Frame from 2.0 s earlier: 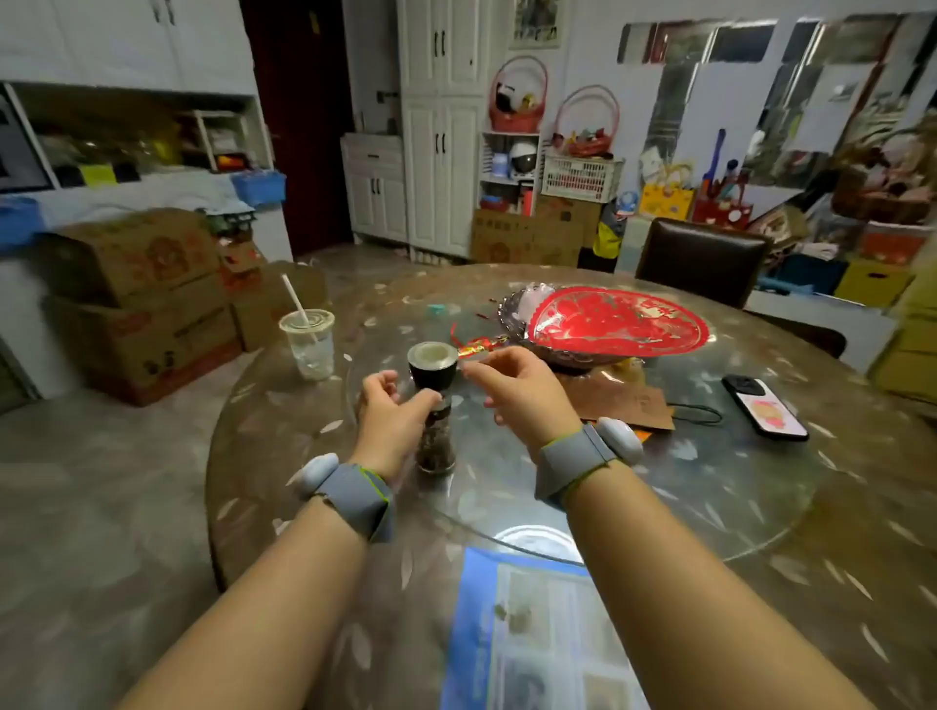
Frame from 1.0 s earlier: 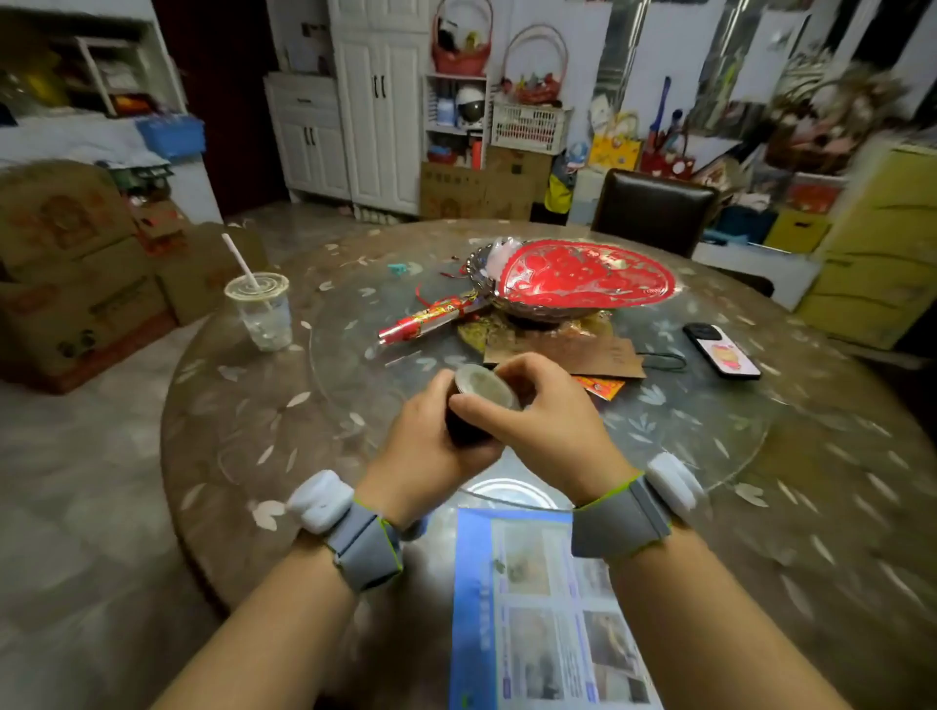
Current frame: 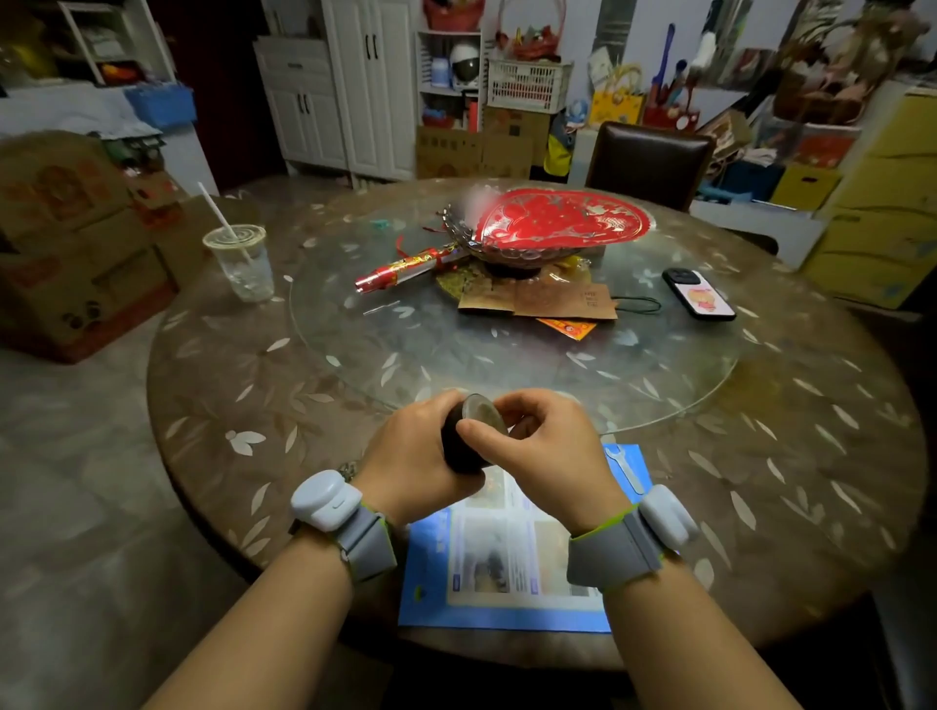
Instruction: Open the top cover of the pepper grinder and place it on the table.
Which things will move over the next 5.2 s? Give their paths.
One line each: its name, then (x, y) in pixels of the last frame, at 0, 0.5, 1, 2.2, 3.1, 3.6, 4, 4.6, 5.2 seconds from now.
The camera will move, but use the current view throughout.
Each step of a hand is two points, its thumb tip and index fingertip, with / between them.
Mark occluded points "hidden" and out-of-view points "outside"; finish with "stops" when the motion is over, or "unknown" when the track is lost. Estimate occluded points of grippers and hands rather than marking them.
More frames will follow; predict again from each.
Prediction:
black and glass pepper grinder: (451, 441) (447, 444) (447, 441) (447, 442) (456, 448) (467, 456) (480, 465) (472, 454) (467, 450)
clear round grinder cover: (485, 417) (480, 421) (481, 418) (483, 421) (494, 428) (505, 436) (520, 446) (505, 425) (498, 419)
left hand: (476, 465)/(484, 430) (479, 467)/(480, 425) (478, 465)/(479, 424) (478, 468)/(480, 429) (483, 479)/(481, 446) (491, 484)/(486, 456) (498, 489)/(494, 461) (495, 477)/(482, 450) (495, 473)/(483, 444)
right hand: (459, 422)/(481, 422) (459, 426)/(479, 428) (458, 425)/(483, 427) (461, 427)/(487, 426) (475, 441)/(483, 418) (488, 450)/(498, 424) (503, 459)/(511, 433) (490, 420)/(499, 426) (484, 418)/(492, 420)

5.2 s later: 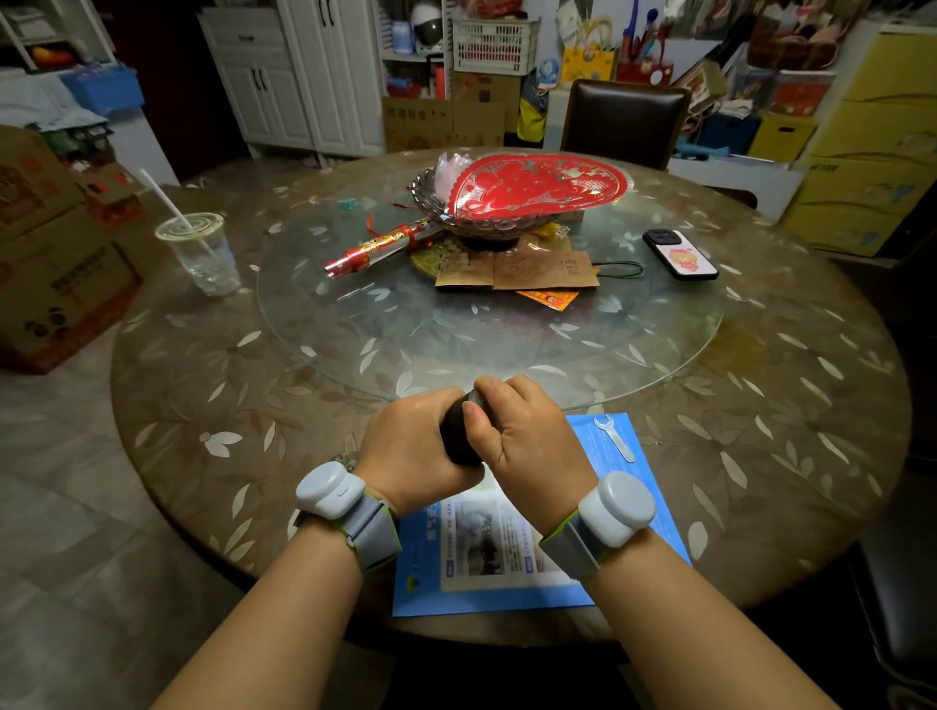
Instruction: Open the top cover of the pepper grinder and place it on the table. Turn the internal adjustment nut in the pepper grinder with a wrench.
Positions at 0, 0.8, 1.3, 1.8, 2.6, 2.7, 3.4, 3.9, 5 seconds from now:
black and glass pepper grinder: (451, 435) (444, 430) (440, 418) (434, 415) (429, 415) (430, 418) (434, 421) (429, 423) (402, 441)
clear round grinder cover: (479, 401) (475, 396) (473, 392) (520, 383) (523, 394) stops
small silver wrench: (615, 439) (615, 439) hidden hidden hidden hidden (607, 438) (600, 441) (449, 431)
left hand: (481, 456)/(467, 427) (477, 451)/(466, 415) (469, 448)/(467, 405) (464, 443)/(461, 399) (455, 437)/(457, 394) (457, 441)/(459, 397) (462, 445)/(463, 392) (457, 446)/(461, 396) (436, 445)/(432, 383)
right hand: (464, 402)/(475, 402) (455, 374)/(469, 387) (464, 405)/(459, 372) (500, 397)/(526, 353) (540, 406)/(559, 376) (588, 417)/(592, 398) (640, 445)/(628, 447) (619, 446)/(612, 452) (465, 441)/(459, 424)

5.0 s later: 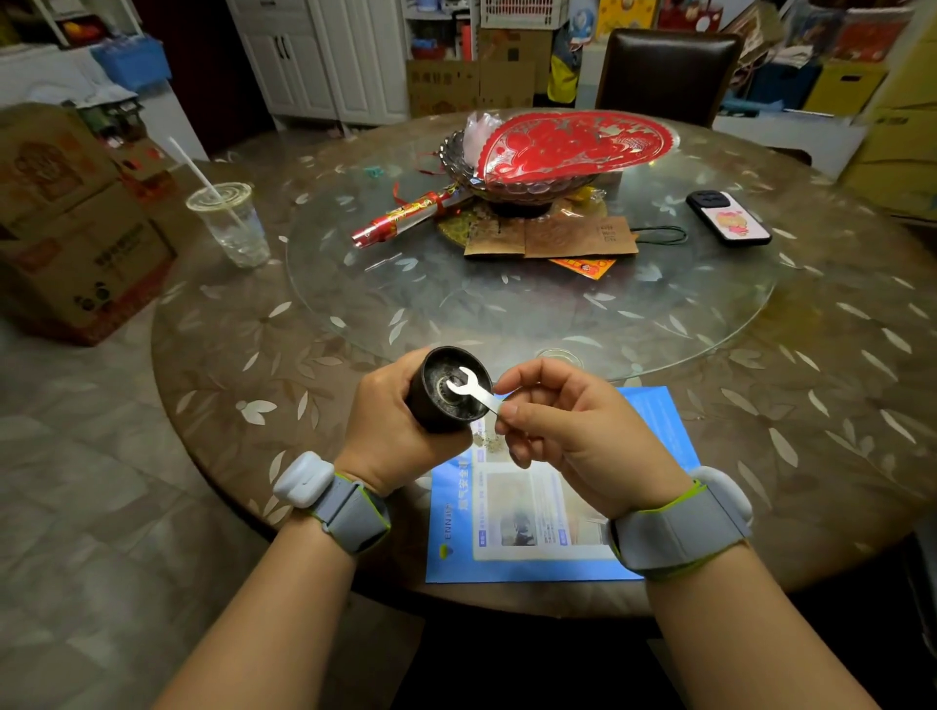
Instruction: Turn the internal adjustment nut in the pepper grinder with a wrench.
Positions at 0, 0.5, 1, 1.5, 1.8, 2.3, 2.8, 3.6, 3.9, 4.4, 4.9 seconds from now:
black and glass pepper grinder: (435, 410) (430, 406) (434, 407) (431, 412) (400, 408) (404, 405) (410, 402) (413, 402) (405, 399) (411, 401) (404, 397)
small silver wrench: (488, 398) (473, 397) (468, 406) (461, 411) (462, 408) (475, 376) (465, 365) (451, 349) (438, 348) (446, 351) (437, 340)
left hand: (469, 415)/(465, 351) (472, 408)/(453, 345) (475, 401)/(454, 375) (473, 400)/(459, 364) (442, 398)/(428, 364) (442, 402)/(433, 354) (446, 404)/(444, 352) (452, 408)/(459, 341) (443, 405)/(437, 345) (451, 409)/(443, 350) (440, 402)/(434, 347)
right hand: (500, 411)/(493, 393) (484, 405)/(479, 393) (466, 415)/(477, 405) (457, 418)/(452, 374) (469, 413)/(453, 395) (493, 357)/(468, 364) (478, 349)/(481, 340) (452, 327)/(461, 301) (440, 328)/(443, 311) (444, 331)/(453, 319) (451, 315)/(442, 310)

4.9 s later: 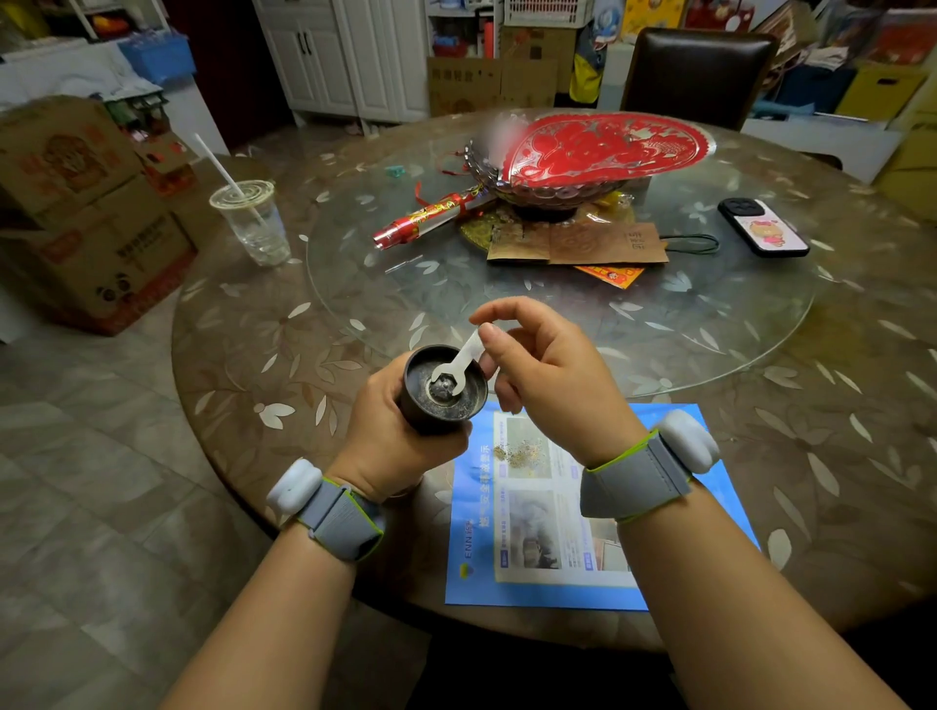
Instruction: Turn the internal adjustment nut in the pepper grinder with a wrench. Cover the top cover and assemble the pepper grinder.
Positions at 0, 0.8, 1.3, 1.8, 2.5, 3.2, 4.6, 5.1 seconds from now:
black and glass pepper grinder: (430, 413) (431, 414) (432, 414) (432, 415) (434, 414) (434, 410) (455, 408) (452, 405)
small silver wrench: (467, 354) (472, 363) (477, 370) (483, 375) (489, 387) (601, 366) hidden hidden
left hand: (468, 419)/(464, 361) (470, 420)/(464, 363) (471, 420)/(465, 363) (471, 419)/(463, 364) (473, 421)/(467, 366) (479, 418)/(462, 366) (495, 421)/(501, 367) (493, 421)/(502, 356)
right hand: (483, 329)/(472, 323) (490, 340)/(487, 338) (497, 350)/(500, 354) (503, 361)/(506, 367) (511, 379)/(512, 383) (616, 356)/(626, 361) (559, 387)/(599, 358) (558, 372)/(585, 344)

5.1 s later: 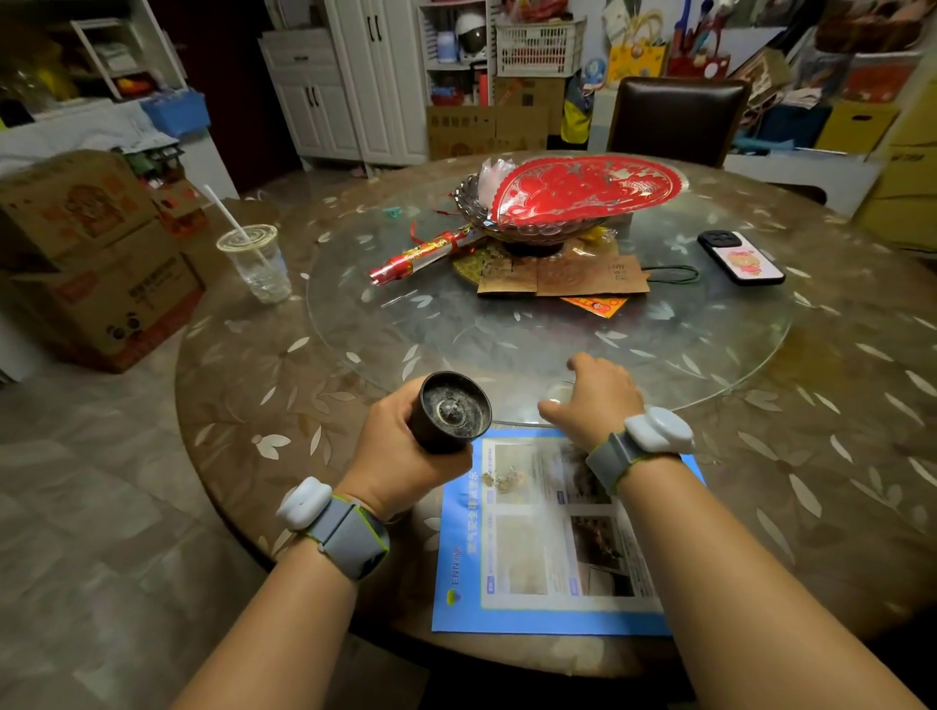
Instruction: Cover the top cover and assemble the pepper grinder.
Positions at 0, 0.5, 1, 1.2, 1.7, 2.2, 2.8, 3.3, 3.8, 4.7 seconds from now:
black and glass pepper grinder: (433, 430) (438, 431) (435, 429) (430, 430) (428, 431) (421, 427) (528, 366) (589, 380) (626, 421) (576, 384)
clear round grinder cover: (561, 397) (502, 351) (469, 390) (461, 395) (458, 401) (446, 397) (495, 265) (540, 311) (639, 503) hidden
left hand: (474, 446)/(479, 384) (476, 445)/(484, 386) (476, 444)/(478, 387) (473, 445)/(476, 384) (478, 444)/(471, 384) (475, 435)/(465, 380) (567, 324)/(562, 315) (608, 363)/(576, 329) (585, 463)/(525, 360) (606, 475)/(576, 412)
right hand: (543, 399)/(568, 371) (489, 362)/(514, 343) (455, 415)/(483, 365) (448, 423)/(477, 370) (440, 430)/(478, 367) (425, 427)/(464, 364) (572, 403)/(515, 427) (638, 392)/(617, 410) (574, 353)/(616, 301) (529, 377)/(552, 366)

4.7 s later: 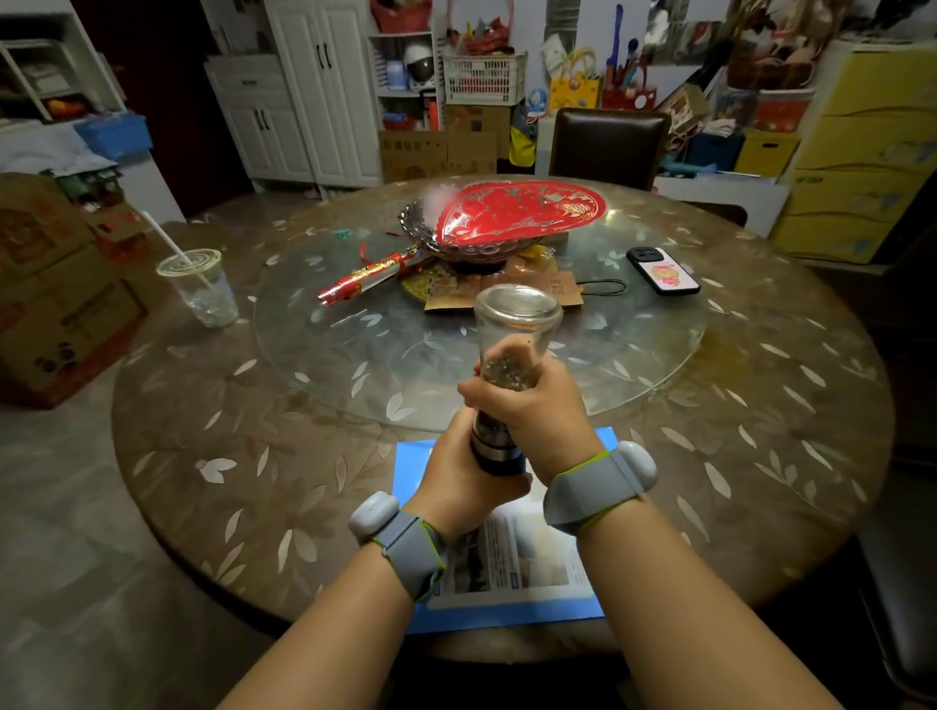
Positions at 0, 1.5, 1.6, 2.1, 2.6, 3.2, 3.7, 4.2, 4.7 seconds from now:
black and glass pepper grinder: (505, 389) (514, 404) (515, 413) (501, 389) (513, 375) (529, 416) (469, 406) (419, 438) (436, 452)
clear round grinder cover: hidden hidden hidden hidden hidden hidden (468, 381) (436, 394) (463, 418)
left hand: (536, 472)/(510, 417) (516, 516)/(532, 486) (516, 538)/(542, 502) (513, 495)/(521, 461) (518, 455)/(497, 401) (496, 474)/(474, 398) (507, 414)/(465, 343) (467, 428)/(437, 377) (469, 455)/(471, 418)
right hand: (458, 384)/(481, 374) (471, 422)/(476, 400) (480, 439)/(477, 411) (467, 418)/(468, 398) (474, 380)/(492, 377) (513, 368)/(514, 388) (479, 386)/(453, 450) (489, 369)/(466, 423) (438, 430)/(458, 416)

